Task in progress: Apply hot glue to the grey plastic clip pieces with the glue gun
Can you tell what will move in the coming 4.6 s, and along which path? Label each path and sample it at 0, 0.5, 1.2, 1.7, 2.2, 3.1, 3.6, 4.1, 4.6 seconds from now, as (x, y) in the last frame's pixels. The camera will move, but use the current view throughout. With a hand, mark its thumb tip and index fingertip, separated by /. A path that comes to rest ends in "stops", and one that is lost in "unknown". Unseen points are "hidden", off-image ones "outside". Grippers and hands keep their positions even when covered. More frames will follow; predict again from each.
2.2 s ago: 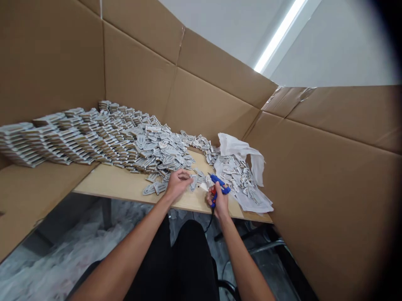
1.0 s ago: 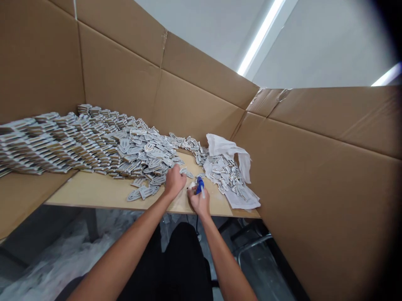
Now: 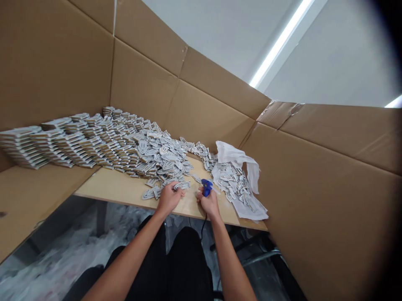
blue hot glue gun: (207, 186) (197, 183) (192, 185) (199, 186) (197, 191) (197, 192) (205, 189) (204, 194) (200, 195)
right hand: (197, 192)/(199, 190) (189, 184)/(188, 189) (184, 187)/(186, 191) (198, 189)/(192, 192) (195, 192)/(191, 201) (193, 193)/(192, 207) (203, 190)/(198, 199) (200, 194)/(196, 206) (196, 195)/(193, 210)

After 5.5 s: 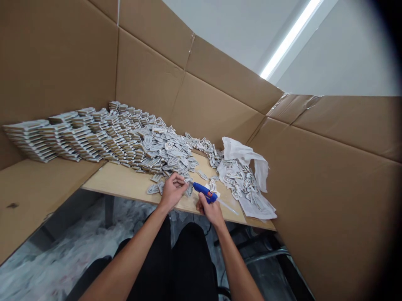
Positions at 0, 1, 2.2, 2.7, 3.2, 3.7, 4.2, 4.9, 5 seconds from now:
blue hot glue gun: (205, 192) (223, 186) hidden hidden (217, 185) (230, 189) (236, 195) (220, 183) (220, 184)
grey plastic clip piece: (185, 184) (177, 158) hidden hidden hidden hidden hidden hidden hidden
grey plastic clip piece: hidden (206, 173) (206, 173) (206, 173) (206, 173) (206, 173) (204, 173) (194, 179) (196, 181)
left hand: (190, 184)/(183, 181) (186, 159)/(179, 151) (190, 193)/(189, 195) (194, 200)/(196, 193) (201, 191)/(198, 190) (204, 186)/(203, 187) (216, 188)/(214, 184) (206, 183)/(200, 178) (206, 185)/(200, 180)
right hand: (199, 194)/(198, 211) (218, 184)/(214, 190) unknown

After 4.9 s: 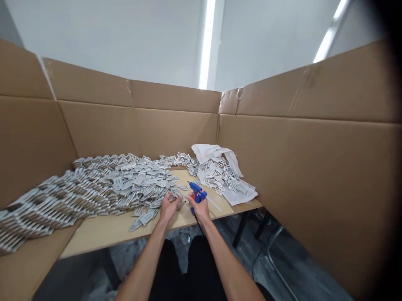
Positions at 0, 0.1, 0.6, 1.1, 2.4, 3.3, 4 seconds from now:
blue hot glue gun: (197, 191) (197, 192) (194, 193) (194, 193) (188, 198) (188, 198) (192, 196)
left hand: (185, 197)/(179, 194) (185, 199)/(180, 196) (185, 201)/(183, 202) (185, 201)/(184, 203) (180, 199)/(176, 199) stops
right hand: (188, 196)/(191, 195) (186, 198)/(189, 196) (185, 202)/(188, 198) (185, 201)/(189, 197) (186, 196)/(186, 208) (185, 196)/(187, 212) (187, 198)/(187, 205)

